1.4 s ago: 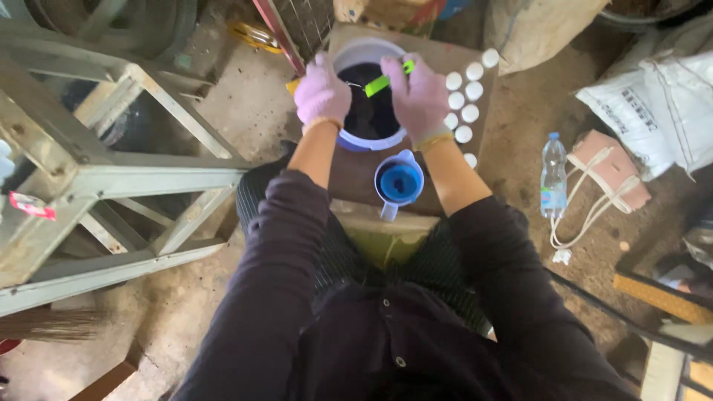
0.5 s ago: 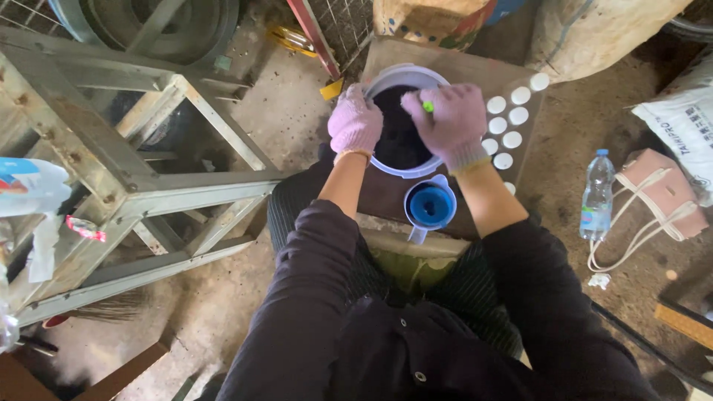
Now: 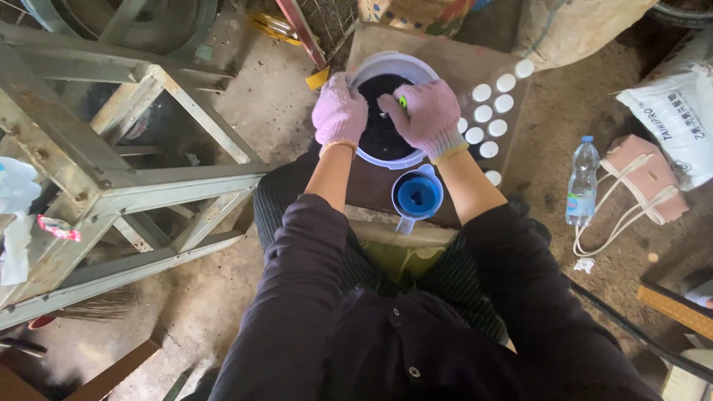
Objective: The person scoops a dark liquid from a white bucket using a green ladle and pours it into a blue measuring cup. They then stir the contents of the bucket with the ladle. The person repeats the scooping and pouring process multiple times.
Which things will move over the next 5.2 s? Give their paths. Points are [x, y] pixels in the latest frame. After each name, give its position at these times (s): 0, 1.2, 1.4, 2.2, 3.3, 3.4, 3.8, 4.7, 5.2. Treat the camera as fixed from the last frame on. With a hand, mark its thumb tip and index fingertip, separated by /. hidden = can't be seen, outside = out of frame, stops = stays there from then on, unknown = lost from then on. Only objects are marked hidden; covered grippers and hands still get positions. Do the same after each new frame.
right hand: [380, 95]/[401, 110] [393, 85]/[392, 98] [389, 89]/[400, 100] [386, 90]/[404, 102] [379, 95]/[393, 94] [383, 95]/[394, 96] [383, 88]/[410, 113] stops

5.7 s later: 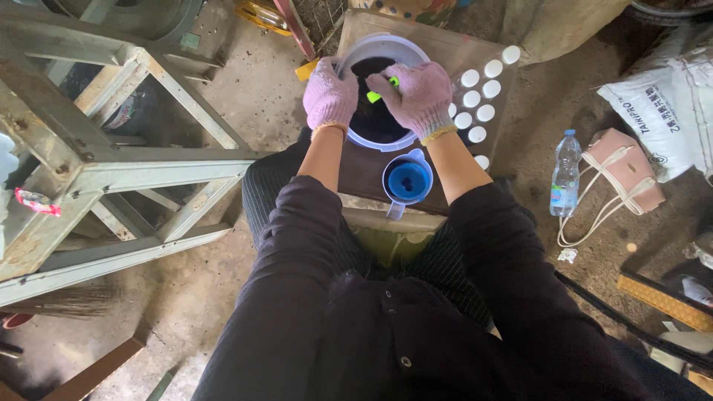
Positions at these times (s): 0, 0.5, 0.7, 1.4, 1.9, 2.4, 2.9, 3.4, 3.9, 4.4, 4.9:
right hand: [368, 77]/[386, 81] [369, 75]/[389, 83] [372, 73]/[382, 76] [371, 75]/[390, 87] [373, 75]/[397, 93] [370, 79]/[391, 90] [369, 77]/[379, 79] [371, 76]/[392, 86] [368, 79]/[391, 94] [366, 79]/[383, 82] [369, 81]/[394, 92]

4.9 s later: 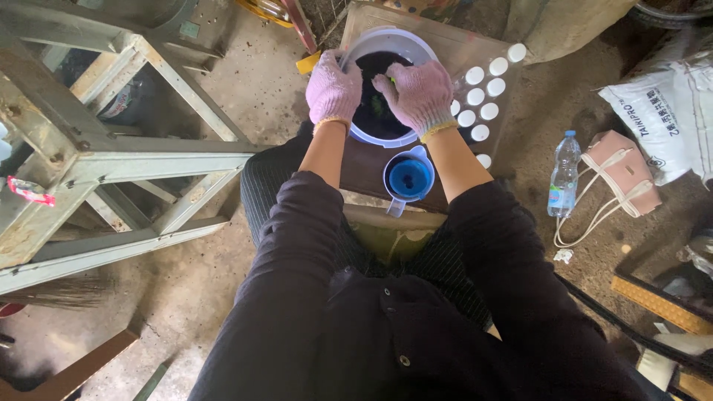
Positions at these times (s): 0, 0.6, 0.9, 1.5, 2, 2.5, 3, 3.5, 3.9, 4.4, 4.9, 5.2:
right hand: [374, 75]/[399, 87] [376, 73]/[401, 91] [372, 72]/[393, 83] [375, 68]/[403, 88] [366, 79]/[392, 89] [369, 78]/[393, 90] [366, 88]/[401, 106] [368, 76]/[401, 100] [373, 73]/[404, 100] [379, 79]/[399, 101] [372, 75]/[403, 101] [379, 76]/[401, 98]

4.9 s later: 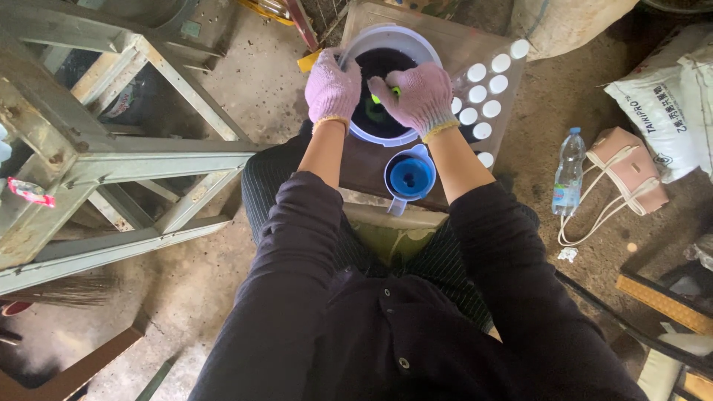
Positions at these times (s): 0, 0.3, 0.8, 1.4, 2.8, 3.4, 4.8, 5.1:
green ladle: [387, 96] [391, 92] [391, 98] [388, 98] [387, 99] [394, 91] [396, 83] [390, 90]
right hand: [371, 75]/[402, 101] [379, 76]/[402, 97] [381, 75]/[397, 100] [376, 76]/[396, 101] [374, 82]/[397, 101] [374, 78]/[402, 96] [392, 58]/[398, 82] [386, 60]/[404, 89]

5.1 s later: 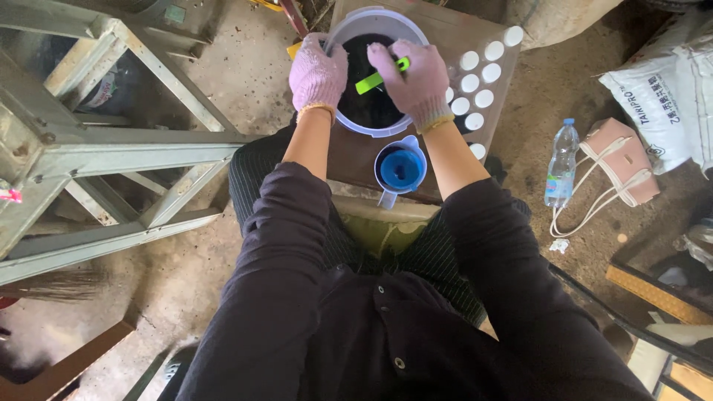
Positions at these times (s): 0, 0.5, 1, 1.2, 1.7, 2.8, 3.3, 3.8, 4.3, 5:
right hand: [373, 46]/[392, 77] [363, 52]/[392, 77] [364, 56]/[391, 80] [363, 57]/[389, 77] [361, 58]/[388, 79] [359, 59]/[390, 79] [360, 59]/[389, 79] [360, 66]/[379, 69] stops

